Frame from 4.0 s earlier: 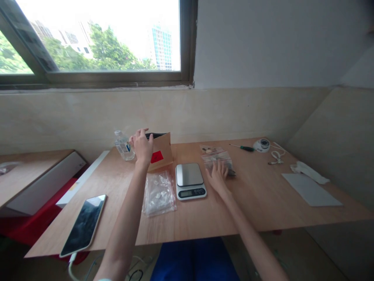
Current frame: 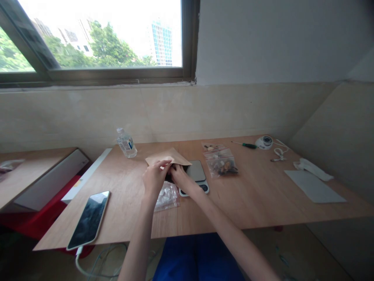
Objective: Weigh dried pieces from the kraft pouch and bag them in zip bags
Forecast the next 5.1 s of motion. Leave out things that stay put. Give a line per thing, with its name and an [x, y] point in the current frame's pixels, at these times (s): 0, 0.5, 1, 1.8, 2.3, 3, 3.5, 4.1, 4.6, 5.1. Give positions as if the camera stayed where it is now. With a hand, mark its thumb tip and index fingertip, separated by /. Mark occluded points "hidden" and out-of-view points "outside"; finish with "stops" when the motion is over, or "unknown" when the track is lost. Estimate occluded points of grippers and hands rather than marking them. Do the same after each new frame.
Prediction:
kraft paper pouch with red label: [169, 160] [169, 159] [166, 160] [166, 162] [166, 162] [165, 164] stops
bunch of brown dried pieces: hidden [175, 168] [193, 167] [190, 170] stops
left hand: [171, 164]/[170, 162] [169, 159]/[168, 158] [160, 156]/[159, 155] [159, 159]/[161, 158] [161, 160]/[162, 159] [160, 169]/[163, 167] [161, 174]/[164, 170] [161, 173]/[164, 169] [165, 173]/[168, 169] [165, 174]/[168, 170]
right hand: [174, 174]/[167, 170] [175, 172]/[169, 171] [194, 165]/[191, 166] [195, 165]/[194, 158] [185, 177]/[188, 166] [167, 184]/[162, 178] [150, 173]/[151, 168] [164, 178]/[159, 175] [172, 183]/[166, 173] [172, 187]/[168, 181]

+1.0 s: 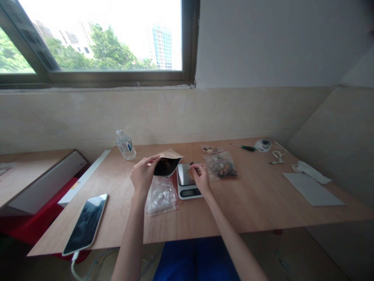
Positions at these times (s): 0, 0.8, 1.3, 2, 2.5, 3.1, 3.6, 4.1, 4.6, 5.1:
left hand: [159, 158]/[159, 157] [159, 162]/[160, 160] [160, 163]/[162, 161] [160, 171]/[162, 169] [161, 176]/[163, 172] [161, 175]/[164, 171] [165, 175]/[167, 171] [165, 176]/[168, 172] [162, 173]/[165, 169] [156, 173]/[158, 169]
right hand: [194, 167]/[190, 168] [194, 167]/[194, 160] [185, 179]/[187, 168] [166, 186]/[162, 180] [149, 175]/[151, 170] [164, 180]/[158, 177] [171, 185]/[165, 176] [171, 189]/[167, 183] [180, 183]/[183, 176] [189, 176]/[191, 172]

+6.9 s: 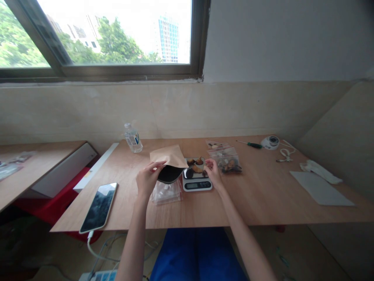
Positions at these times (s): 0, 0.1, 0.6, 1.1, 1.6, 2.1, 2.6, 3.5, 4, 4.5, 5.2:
kraft paper pouch with red label: [169, 161] [169, 161] [169, 161] [169, 161] [170, 161] [171, 160] [170, 160] [164, 155] [163, 155] [164, 151] [164, 148]
left hand: [162, 166]/[164, 162] [162, 166]/[164, 162] [164, 166]/[166, 163] [164, 165]/[165, 162] [166, 164]/[167, 162] [170, 166]/[171, 163] [169, 169]/[170, 166] [154, 150]/[151, 146] [154, 150]/[153, 148] [155, 148]/[155, 146] [152, 143]/[153, 141]
right hand: [205, 166]/[206, 162] [206, 167]/[207, 162] [214, 175]/[211, 169] [214, 172]/[212, 172] [205, 172]/[203, 172] [177, 180]/[170, 177] [166, 176]/[164, 173] [199, 174]/[193, 171] [176, 193]/[169, 192] [152, 256]/[145, 256] [203, 163]/[205, 163]

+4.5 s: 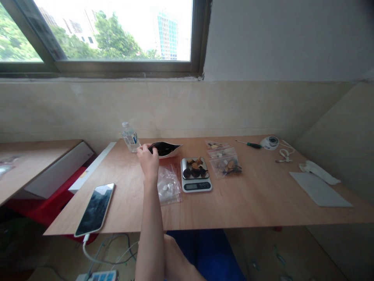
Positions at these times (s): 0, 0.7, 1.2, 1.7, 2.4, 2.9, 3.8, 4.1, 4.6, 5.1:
clear zip bag with red seal: [169, 186] [169, 186] [169, 186] [166, 183] [166, 183] [181, 170] [193, 177] [184, 173] [178, 172] [183, 170]
left hand: [154, 148]/[154, 146] [151, 143]/[152, 141] [153, 143]/[141, 137] [176, 181]/[174, 182] [178, 181]/[174, 182] [185, 179]/[185, 181] [175, 182]/[177, 173] [170, 175]/[172, 170] [168, 170]/[170, 173] [174, 165]/[177, 170]
right hand: [151, 260]/[144, 260] [203, 164]/[205, 164] [204, 164]/[206, 164] [216, 182]/[213, 182] [221, 189]/[217, 187] [209, 188]/[205, 185] [212, 185]/[209, 183] [194, 170]/[202, 163] [201, 169]/[203, 165] [204, 164]/[202, 162]

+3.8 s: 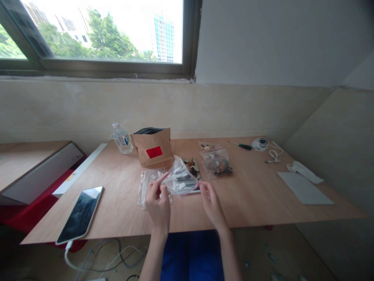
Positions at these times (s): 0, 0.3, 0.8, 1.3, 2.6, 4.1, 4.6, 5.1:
clear zip bag with red seal: [181, 178] [171, 174] [165, 174] [171, 171] [163, 172] [166, 172] [168, 175] [170, 174]
bunch of brown dried pieces: [192, 167] [192, 167] [187, 169] [187, 167] [179, 172] [167, 177] [169, 171] [169, 174]
left hand: [163, 183]/[166, 174] [158, 176]/[161, 171] [156, 171]/[159, 174] [164, 166]/[166, 171] [156, 169]/[160, 168] [157, 171]/[162, 170] [160, 171]/[166, 172] [161, 170]/[166, 170]
right hand: [201, 185]/[198, 184] [185, 171]/[193, 163] [192, 169]/[194, 166] [194, 165]/[193, 163] [177, 175]/[176, 169] [184, 165]/[185, 162] [172, 169]/[168, 157] [184, 160]/[179, 157]

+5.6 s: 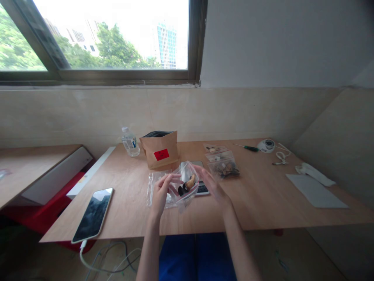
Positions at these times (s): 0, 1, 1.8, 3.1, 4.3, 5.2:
clear zip bag with red seal: [185, 186] [196, 184] [199, 192] stops
bunch of brown dried pieces: [187, 186] [196, 186] [200, 196] stops
left hand: [173, 175]/[180, 178] [190, 179]/[189, 174] [183, 176]/[183, 177] [181, 183]/[180, 183] [182, 185]/[182, 185] [185, 186]/[185, 186]
right hand: [202, 170]/[190, 166] [207, 182]/[207, 174] [213, 187]/[209, 185] [213, 182]/[211, 182] [210, 184]/[208, 183] [211, 183]/[208, 182]

